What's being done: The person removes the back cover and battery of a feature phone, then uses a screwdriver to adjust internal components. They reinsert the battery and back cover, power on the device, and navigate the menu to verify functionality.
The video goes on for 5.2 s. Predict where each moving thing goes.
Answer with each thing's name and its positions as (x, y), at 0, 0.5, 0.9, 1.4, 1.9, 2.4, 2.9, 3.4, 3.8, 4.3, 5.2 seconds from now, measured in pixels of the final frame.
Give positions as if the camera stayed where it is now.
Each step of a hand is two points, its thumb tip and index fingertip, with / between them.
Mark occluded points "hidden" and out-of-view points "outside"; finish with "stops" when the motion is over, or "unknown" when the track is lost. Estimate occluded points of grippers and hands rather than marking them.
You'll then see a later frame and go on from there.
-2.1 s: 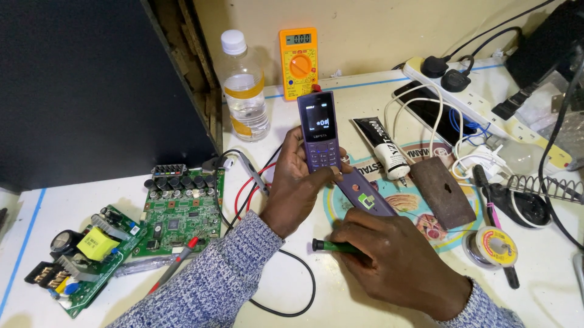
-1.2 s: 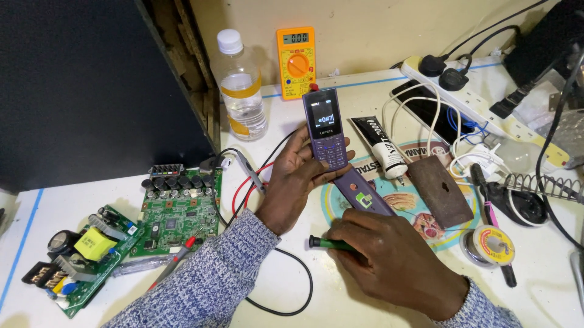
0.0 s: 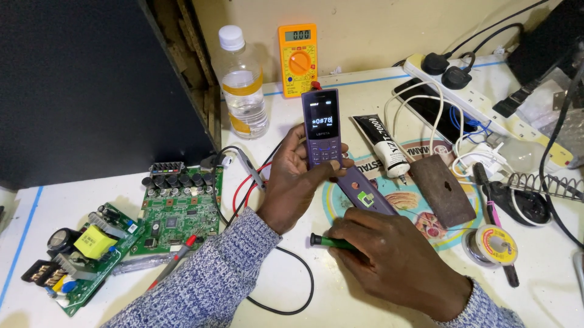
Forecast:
purple feature phone: (323, 131) (323, 132) (326, 130) (326, 130) (325, 132) (321, 136) (320, 138) (296, 135) (283, 142) (297, 149) (362, 177)
black and white glue tube: (381, 145) (381, 145) (381, 145) (381, 145) (381, 145) (381, 145) (381, 145) (381, 145) (389, 141) (421, 137) (390, 146)
purple phone back cover: (364, 195) (364, 195) (364, 195) (364, 195) (364, 195) (364, 195) (364, 195) (364, 195) (364, 195) (364, 195) (381, 212)
left hand: (338, 164)/(325, 129) (338, 164)/(325, 130) (329, 167)/(328, 128) (327, 154)/(329, 124) (331, 161)/(329, 131) (332, 152)/(322, 134) (333, 151)/(322, 137) (325, 142)/(311, 135) (314, 143)/(308, 133) (312, 138)/(326, 127) (362, 198)/(362, 180)
right hand: (328, 248)/(331, 239) (328, 248)/(332, 240) (328, 249)/(330, 241) (328, 248)/(330, 240) (328, 248)/(331, 240) (328, 248)/(332, 239) (324, 254)/(327, 241) (393, 166)/(410, 146) (398, 156)/(415, 145) (447, 140)/(450, 136) (383, 194)/(375, 188)

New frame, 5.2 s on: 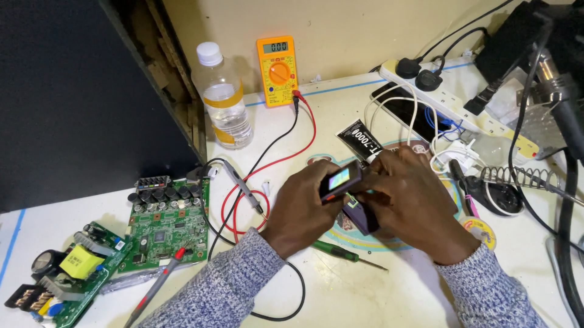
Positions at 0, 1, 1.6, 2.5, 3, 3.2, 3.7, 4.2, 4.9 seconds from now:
purple feature phone: (340, 180) (295, 163) (297, 165) (302, 166) (305, 167) (307, 168) (315, 173) (305, 170) (309, 171)
green and white SIM card: (351, 202) (341, 183) (343, 182) (343, 184) (346, 187) (345, 187) (345, 190) (340, 190) (345, 184)
purple phone back cover: (360, 213) (346, 203) stops
left hand: (342, 200)/(341, 183) (337, 182)/(320, 167) (336, 179)/(324, 169) (339, 180)/(329, 171) (341, 182)/(331, 172) (342, 185)/(333, 173) (340, 190)/(333, 185) (337, 193)/(326, 183) (342, 186)/(330, 179)
right hand: (362, 195)/(355, 190) (375, 186)/(375, 184) (364, 183)/(356, 177) (350, 190)/(351, 183) (351, 193)/(351, 183) (347, 191)/(349, 183) (352, 193)/(357, 182) (345, 193)/(361, 178) (349, 190)/(363, 175)

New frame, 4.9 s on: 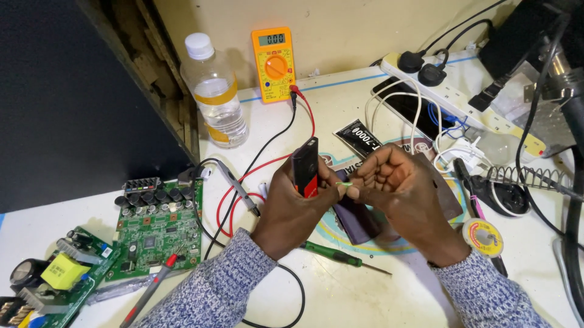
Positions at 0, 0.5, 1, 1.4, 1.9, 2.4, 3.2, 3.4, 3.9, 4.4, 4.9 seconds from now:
purple feature phone: (306, 170) (303, 162) (292, 179) (300, 185) (314, 195) (305, 189) (299, 185) (298, 185) (294, 174) stops
green screwdriver: (344, 258) (334, 258) (403, 168) (391, 176) (416, 160) (410, 165) (399, 184) (395, 187) (384, 196) (355, 207) (350, 214)
left hand: (341, 186)/(328, 180) (304, 180)/(298, 169) (314, 176)/(312, 154) (323, 171)/(332, 161) (350, 193)/(352, 184) (341, 182)/(337, 171) (329, 172)/(324, 160) (329, 172)/(324, 160) (297, 142)/(320, 150) (289, 136)/(317, 144) (287, 135)/(314, 142)
right hand: (348, 190)/(363, 174) (318, 268)/(325, 253) (387, 174)/(391, 170) (374, 184)/(377, 178) (411, 154)/(409, 157) (396, 164)/(396, 164) (373, 180)/(392, 174) (370, 183)/(388, 176) (366, 198)/(374, 187) (337, 216)/(344, 200) (329, 217)/(338, 206)

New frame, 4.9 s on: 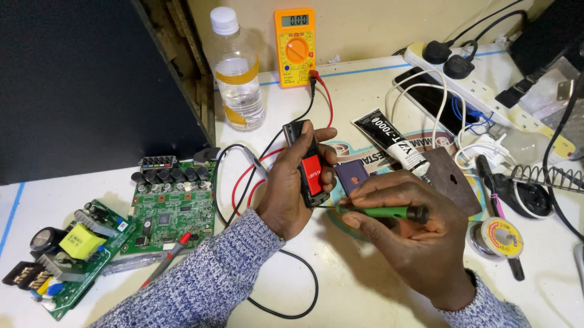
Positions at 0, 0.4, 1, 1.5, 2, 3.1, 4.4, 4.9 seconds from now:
purple feature phone: (307, 164) (306, 163) (302, 159) (302, 158) (299, 155) (324, 166) (321, 171) (337, 180)
green screwdriver: (370, 210) (372, 206) (361, 200) (360, 200) (361, 201) (440, 162) (434, 166) (451, 167)
left hand: (305, 124)/(333, 133) (303, 124)/(331, 131) (306, 127)/(326, 128) (304, 124)/(327, 127) (312, 132)/(323, 124) (353, 178)/(354, 156) (353, 167)/(346, 159) (355, 168)/(363, 138)
right hand: (347, 212)/(358, 201) (350, 213)/(358, 200) (366, 201)/(378, 203) (365, 200)/(371, 201) (359, 206)/(352, 196) (433, 159)/(435, 165) (430, 162)/(432, 159) (451, 167)/(462, 157)

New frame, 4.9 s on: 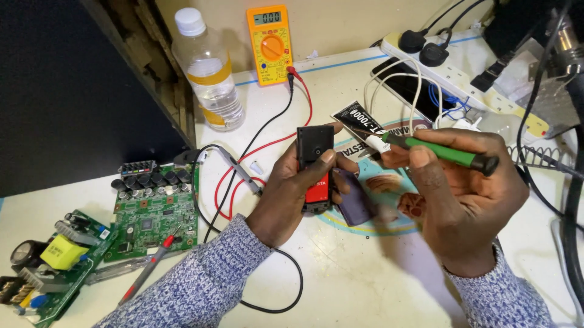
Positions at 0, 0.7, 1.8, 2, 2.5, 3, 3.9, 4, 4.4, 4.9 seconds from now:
purple feature phone: (316, 169) (321, 171) (318, 156) (317, 156) (317, 156) (303, 158) (316, 168) (315, 167) (312, 165) (309, 153)
green screwdriver: (420, 147) (409, 147) (386, 139) (378, 141) (383, 141) (421, 172) (412, 163) stops
left hand: (331, 155)/(340, 126) (339, 159)/(346, 131) (336, 180)/(330, 120) (335, 181)/(328, 119) (335, 182)/(332, 121) (325, 155)/(333, 137) (344, 182)/(350, 163) (343, 179)/(350, 160) (337, 167)/(347, 154) (342, 159)/(340, 146)
right hand: (419, 146)/(430, 136) (407, 148)/(415, 140) (393, 150)/(389, 134) (392, 148)/(389, 147) (390, 151)/(385, 133) (415, 173)/(411, 172) (423, 153)/(420, 154) (422, 152)/(419, 153) (418, 150)/(414, 150) (412, 154)/(416, 151)

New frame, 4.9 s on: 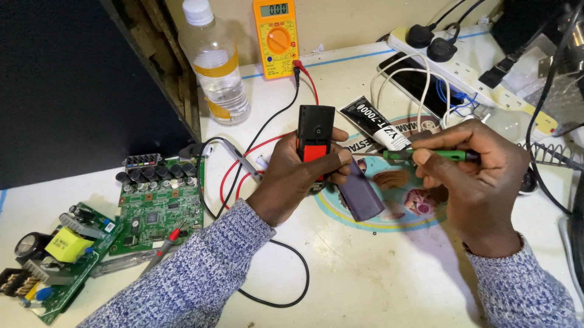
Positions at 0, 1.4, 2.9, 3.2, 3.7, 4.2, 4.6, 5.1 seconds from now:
green screwdriver: (415, 156) (415, 157) (386, 166) (374, 171) (374, 169) (371, 159) stops
left hand: (348, 154)/(346, 141) (346, 159)/(341, 140) (340, 177)/(350, 145) (343, 176)/(350, 143) (340, 180)/(336, 116) (335, 182)/(329, 118) (334, 185)/(326, 117) (336, 183)/(325, 106)
right hand: (420, 150)/(423, 147) (418, 149)/(424, 147) (388, 170)/(393, 157) (379, 176)/(380, 165) (381, 172)/(381, 162) (389, 155)/(393, 184) (387, 165)/(377, 151) (377, 169)/(372, 152)

